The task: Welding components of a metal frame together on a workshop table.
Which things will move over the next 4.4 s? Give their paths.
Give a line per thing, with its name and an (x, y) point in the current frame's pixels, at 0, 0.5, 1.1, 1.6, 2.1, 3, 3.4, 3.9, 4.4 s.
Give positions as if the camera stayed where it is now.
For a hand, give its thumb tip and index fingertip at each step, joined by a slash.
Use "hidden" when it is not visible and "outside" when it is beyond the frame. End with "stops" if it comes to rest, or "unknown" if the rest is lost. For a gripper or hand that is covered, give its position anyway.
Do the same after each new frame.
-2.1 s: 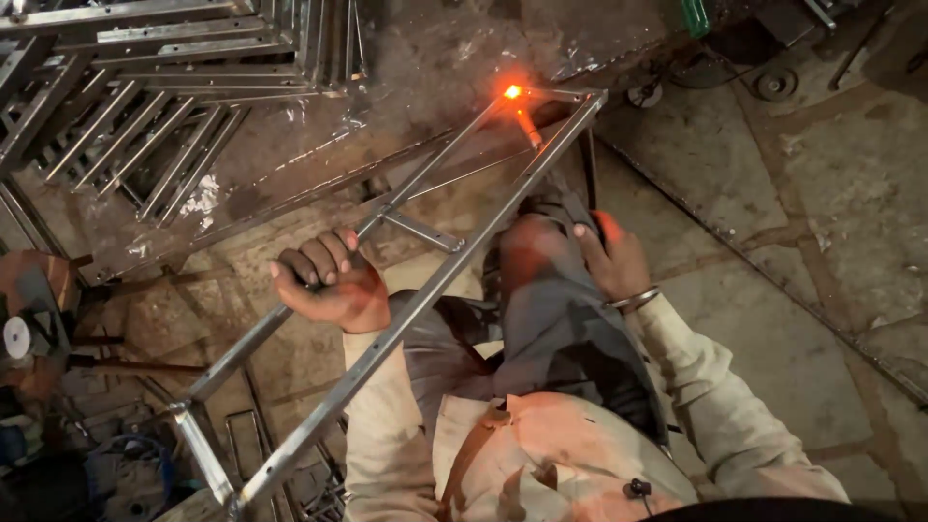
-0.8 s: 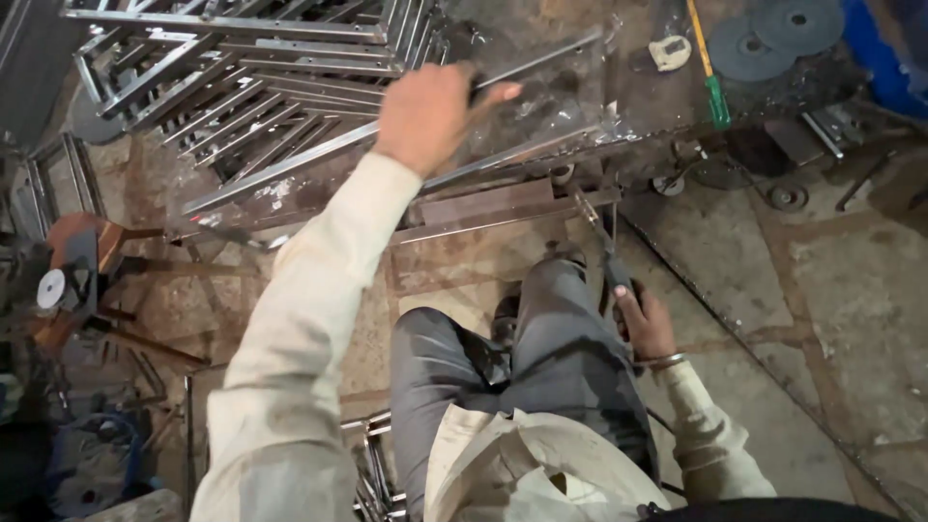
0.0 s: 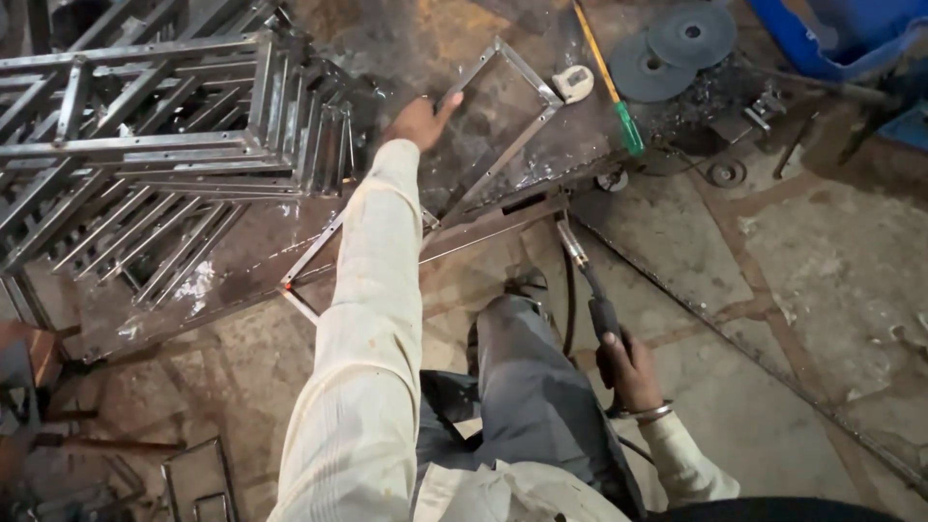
rectangular steel tube frame with crossbar: (423, 186) (423, 197) (354, 277) (287, 360) (365, 344) (369, 344) stops
MIG welding torch: (599, 304) (587, 305) (567, 306) (549, 307) (532, 293) (524, 269) (517, 276) (520, 270) (519, 267)
left hand: (460, 97)/(432, 110) (483, 212)/(463, 204) (266, 289)/(309, 297) (225, 372)/(295, 364) (353, 405)/(398, 403) (342, 413)/(389, 415) (338, 408)/(385, 411) stops
right hand: (609, 334)/(600, 329) (597, 330)/(590, 327) (578, 331)/(577, 324) (558, 329)/(561, 330) (540, 324)/(554, 307) (525, 293)/(549, 279) (521, 302)/(540, 283) (523, 294)/(544, 278) (518, 290)/(536, 277)

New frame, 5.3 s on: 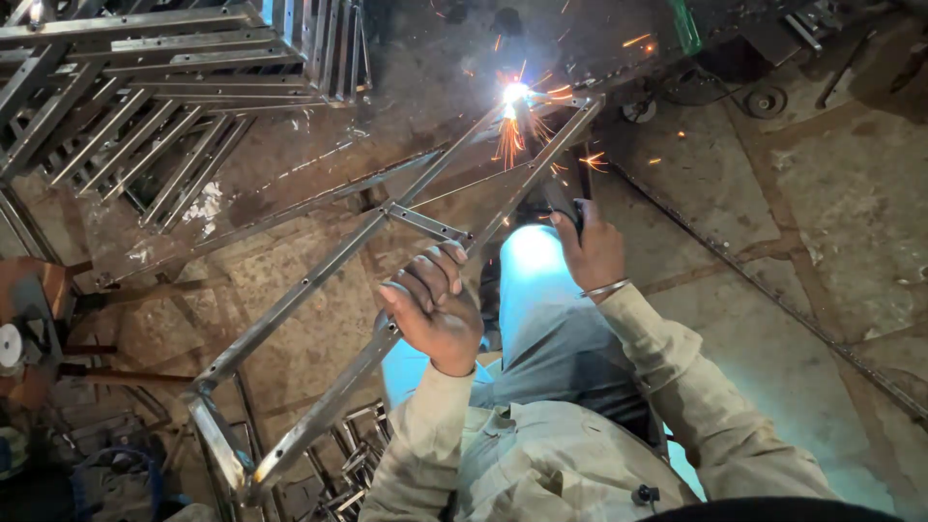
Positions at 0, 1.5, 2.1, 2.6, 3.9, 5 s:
rectangular steel tube frame with crossbar: (420, 235) (414, 239) (379, 231) outside (412, 251) (417, 255)
MIG welding torch: (557, 193) (555, 196) (554, 205) (560, 240) (557, 207) (551, 190)
left hand: (380, 293)/(423, 306) (371, 291)/(416, 304) (348, 242)/(392, 264) outside (284, 260)/(329, 270) (290, 274)/(334, 289)
right hand: (555, 214)/(573, 203) (557, 220)/(579, 207) (568, 231)/(578, 217) (580, 262)/(581, 246) (562, 236)/(583, 240) (556, 213)/(568, 207)

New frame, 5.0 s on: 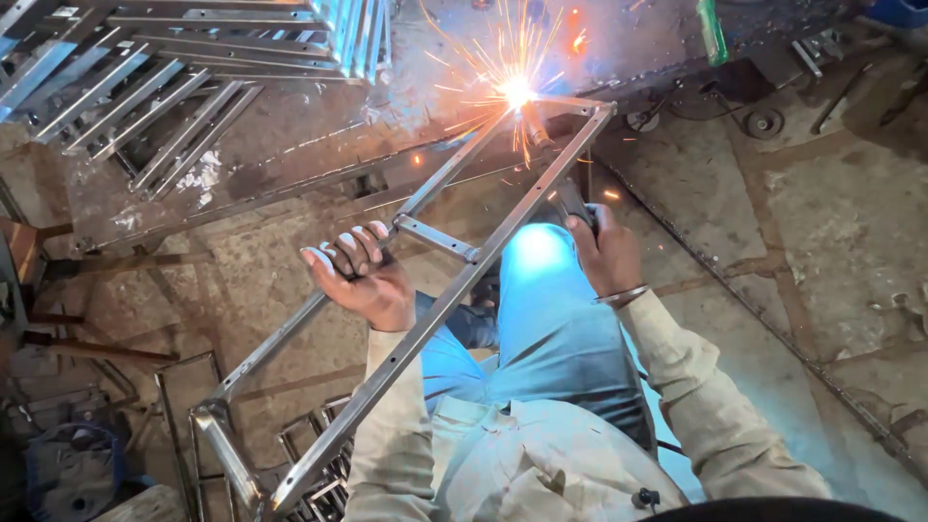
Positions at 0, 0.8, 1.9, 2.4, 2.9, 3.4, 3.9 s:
rectangular steel tube frame with crossbar: (431, 246) (432, 247) (429, 249) (427, 250) (429, 249) (414, 246) (228, 355)
MIG welding torch: (567, 194) (565, 195) (565, 195) (562, 197) (565, 195) (560, 209) (603, 218)
left hand: (300, 254)/(343, 274) (304, 257)/(346, 270) (301, 255)/(341, 272) (296, 261)/(341, 277) (301, 260)/(342, 275) (297, 260)/(338, 275) (161, 397)/(200, 395)
right hand: (570, 218)/(580, 213) (571, 225)/(594, 229) (568, 222)/(584, 210) (567, 226)/(590, 219) (569, 222)/(583, 213) (574, 240)/(581, 228) (618, 243)/(619, 254)

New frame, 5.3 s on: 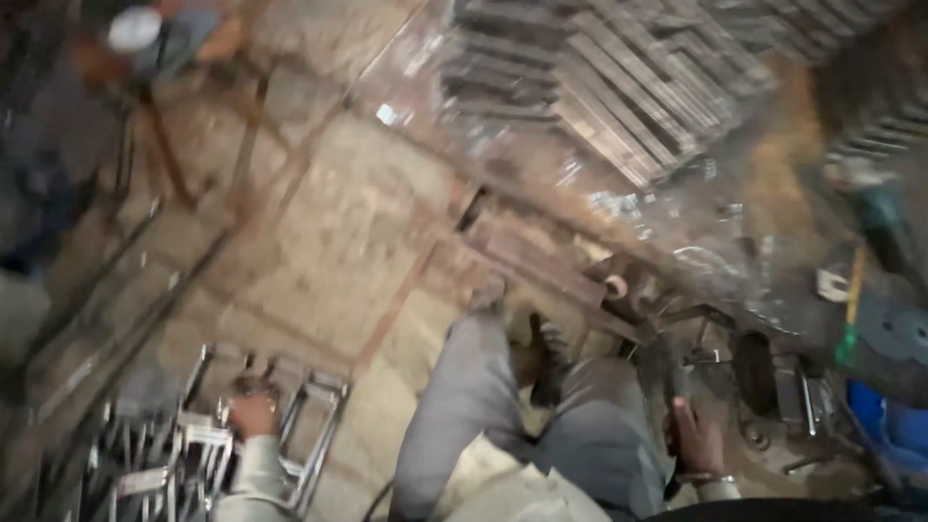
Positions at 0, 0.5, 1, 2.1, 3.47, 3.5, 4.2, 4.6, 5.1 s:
rectangular steel tube frame with crossbar: hidden outside (582, 8) (607, 167) (606, 190) (607, 195) (637, 189) (614, 187) (615, 175)
MIG welding torch: (667, 384) hidden hidden (693, 410) (676, 398) (675, 398) (678, 387) (676, 388) (675, 396)
left hand: (260, 368)/(230, 380) (581, 6)/(569, 13) (550, 10)/(554, 35) (585, 155)/(565, 125) (586, 174)/(551, 144) (586, 181)/(556, 152) (610, 192)/(607, 192) (588, 157)/(596, 161) (606, 141)/(610, 143)

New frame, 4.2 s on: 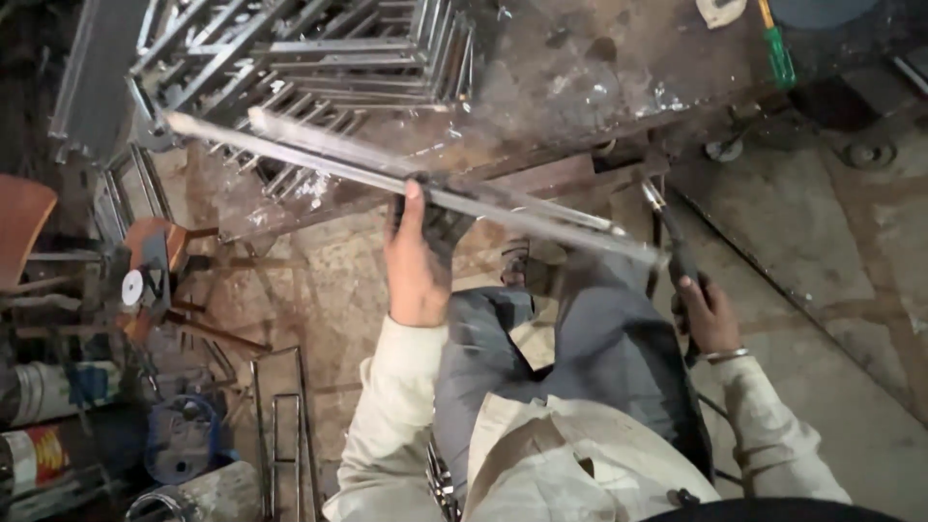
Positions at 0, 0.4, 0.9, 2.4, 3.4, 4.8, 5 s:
rectangular steel tube frame with crossbar: (413, 181) (447, 159) (465, 131) (481, 133) stops
MIG welding torch: (680, 258) (681, 259) (683, 268) (673, 175) (667, 173) stops
left hand: (408, 192)/(420, 184) (413, 148)/(429, 141) (435, 107)/(443, 104) (653, 189)/(610, 169) (636, 195)/(596, 167) (641, 191)/(598, 170) (644, 191)/(603, 171)
right hand: (684, 279)/(678, 286) (689, 281)/(682, 284) (687, 292)/(680, 296) (673, 205)/(668, 205) (668, 202)/(665, 199) (662, 208)/(660, 202) (660, 207)/(657, 204)

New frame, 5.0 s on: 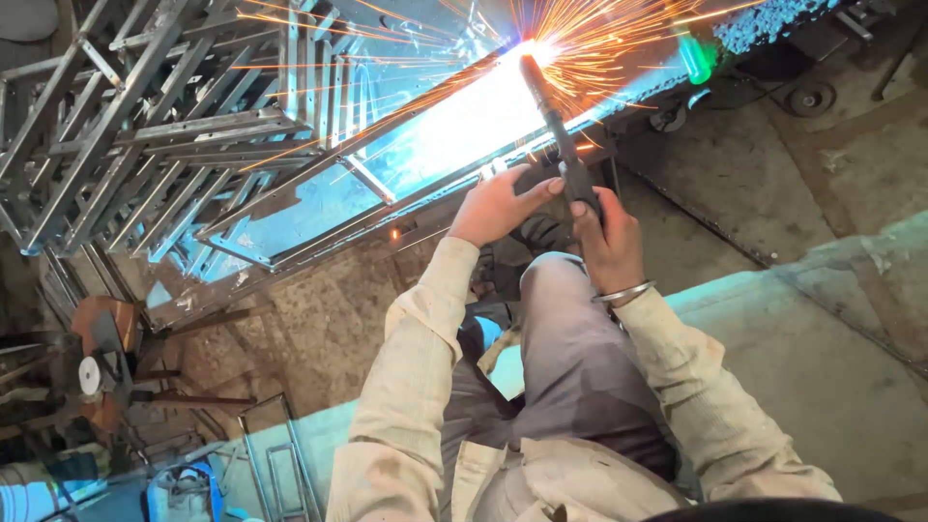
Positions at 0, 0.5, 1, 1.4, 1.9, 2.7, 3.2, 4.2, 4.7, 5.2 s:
MIG welding torch: (573, 167) (578, 168) (618, 177) (605, 209) (595, 206) (595, 208) (598, 207) (604, 207) (627, 203) (604, 187)
left hand: (561, 187)/(526, 167) (560, 189)/(524, 164) (574, 192)/(534, 174) (590, 201)/(531, 181) (592, 197)/(530, 207) (592, 196)/(525, 187) (596, 195)/(529, 200) (601, 194)/(529, 185) (595, 197)/(526, 183) (502, 211)/(486, 192)
right hand: (577, 203)/(579, 196) (584, 205)/(587, 197) (622, 213)/(610, 211) (614, 242)/(606, 257) (604, 237)/(603, 232) (602, 236)/(598, 240) (604, 234)/(600, 237) (610, 236)/(607, 236) (627, 237)/(623, 235) (631, 210)/(621, 208)

